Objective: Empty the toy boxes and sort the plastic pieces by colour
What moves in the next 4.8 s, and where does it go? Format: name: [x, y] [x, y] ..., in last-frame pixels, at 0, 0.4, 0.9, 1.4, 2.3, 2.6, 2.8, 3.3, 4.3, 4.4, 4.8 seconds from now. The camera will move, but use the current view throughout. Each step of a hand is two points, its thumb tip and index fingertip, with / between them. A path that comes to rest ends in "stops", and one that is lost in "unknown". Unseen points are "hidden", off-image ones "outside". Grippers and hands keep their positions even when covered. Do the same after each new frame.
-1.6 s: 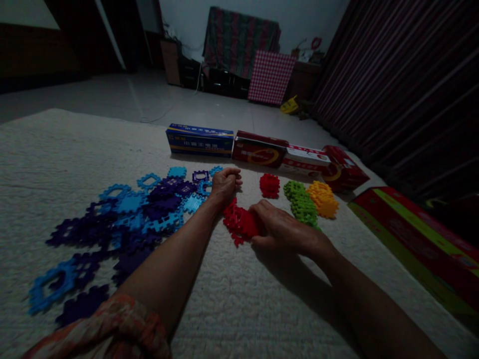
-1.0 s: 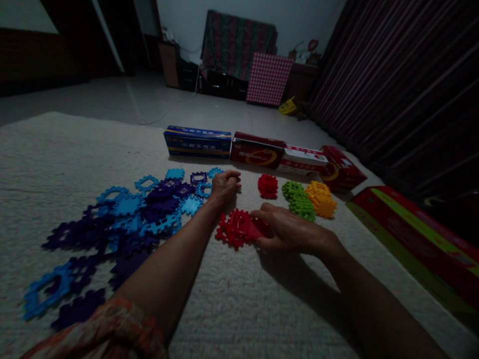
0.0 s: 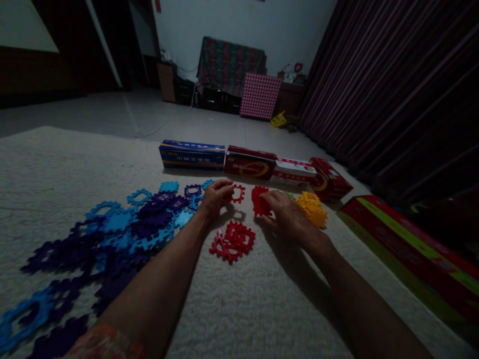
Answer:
red square frame tile: [237, 193] [237, 192] [239, 193] [240, 195] [263, 205] stops
left hand: [236, 187]/[231, 184] [235, 187]/[229, 183] [238, 189]/[232, 186] [239, 189]/[233, 187] [244, 189]/[238, 192] [243, 191]/[239, 191] [243, 192]/[239, 190] [242, 192]/[238, 190] [237, 189]/[235, 187] stops
right hand: [261, 215]/[256, 201] [261, 209]/[256, 197] [265, 210]/[257, 198] [264, 210]/[259, 200] [272, 201]/[267, 204] [272, 208]/[267, 212] [273, 207]/[268, 210] [274, 205]/[271, 210] [244, 253]/[243, 243] [242, 252]/[243, 244] [242, 240]/[246, 244]

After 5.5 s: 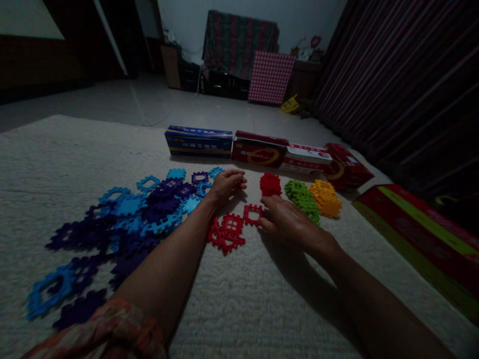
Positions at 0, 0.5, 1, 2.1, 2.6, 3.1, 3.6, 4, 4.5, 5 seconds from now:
red square frame tile: [254, 214] [253, 216] [269, 197] [273, 197] [273, 197] [273, 197] hidden hidden hidden hidden
red four-pane window tile: [232, 226] [232, 226] [232, 226] [233, 235] [241, 237] [245, 220] [248, 215] [251, 216] [269, 198] [272, 200]
right hand: [260, 219]/[260, 215] [258, 220]/[254, 215] [274, 202]/[266, 188] [244, 221]/[240, 224] [245, 225]/[242, 228] [250, 210]/[247, 214] [255, 221]/[254, 220] [255, 221]/[249, 213] [272, 205]/[265, 191] [245, 221]/[237, 217]

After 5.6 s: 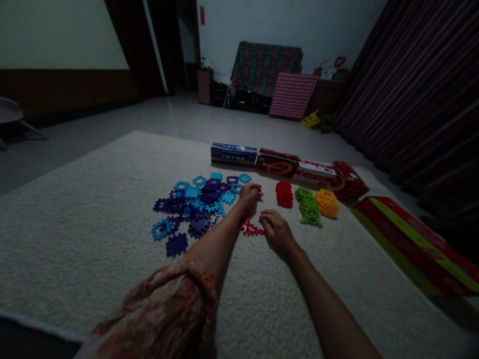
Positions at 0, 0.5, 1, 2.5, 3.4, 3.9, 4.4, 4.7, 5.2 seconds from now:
red triangle tile: [246, 225] [246, 225] [249, 223] [285, 202] [286, 204] [286, 204] [286, 204] hidden hidden
red triangle tile: [254, 230] [254, 230] [254, 230] [254, 230] [264, 221] [270, 218] [271, 223] [281, 209] [283, 207]
left hand: [258, 192]/[262, 187] [246, 204]/[254, 201] [247, 202]/[254, 199] [260, 192]/[263, 188] [255, 188]/[257, 183] stops
right hand: [264, 221]/[258, 221] [255, 232]/[256, 227] [250, 232]/[250, 227] [285, 208]/[279, 201] [267, 227]/[257, 213] [271, 224]/[271, 219] [275, 223]/[269, 223] [284, 211]/[279, 204] [279, 211]/[273, 204]

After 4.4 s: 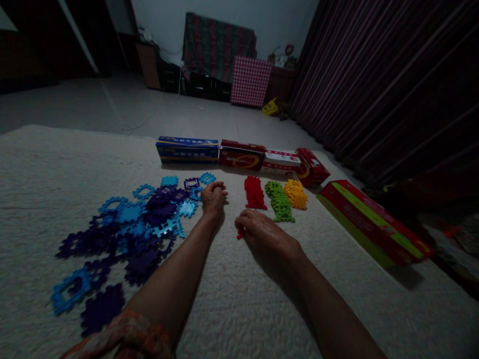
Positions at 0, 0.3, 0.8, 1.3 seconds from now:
red triangle tile: [242, 231] [251, 209] stops
left hand: [221, 190]/[223, 184] [221, 190]/[224, 184] [222, 190]/[225, 184] [221, 205]/[229, 199]
right hand: [246, 230]/[240, 232] [255, 212]/[249, 204] [249, 214]/[242, 207] [245, 225]/[237, 221]

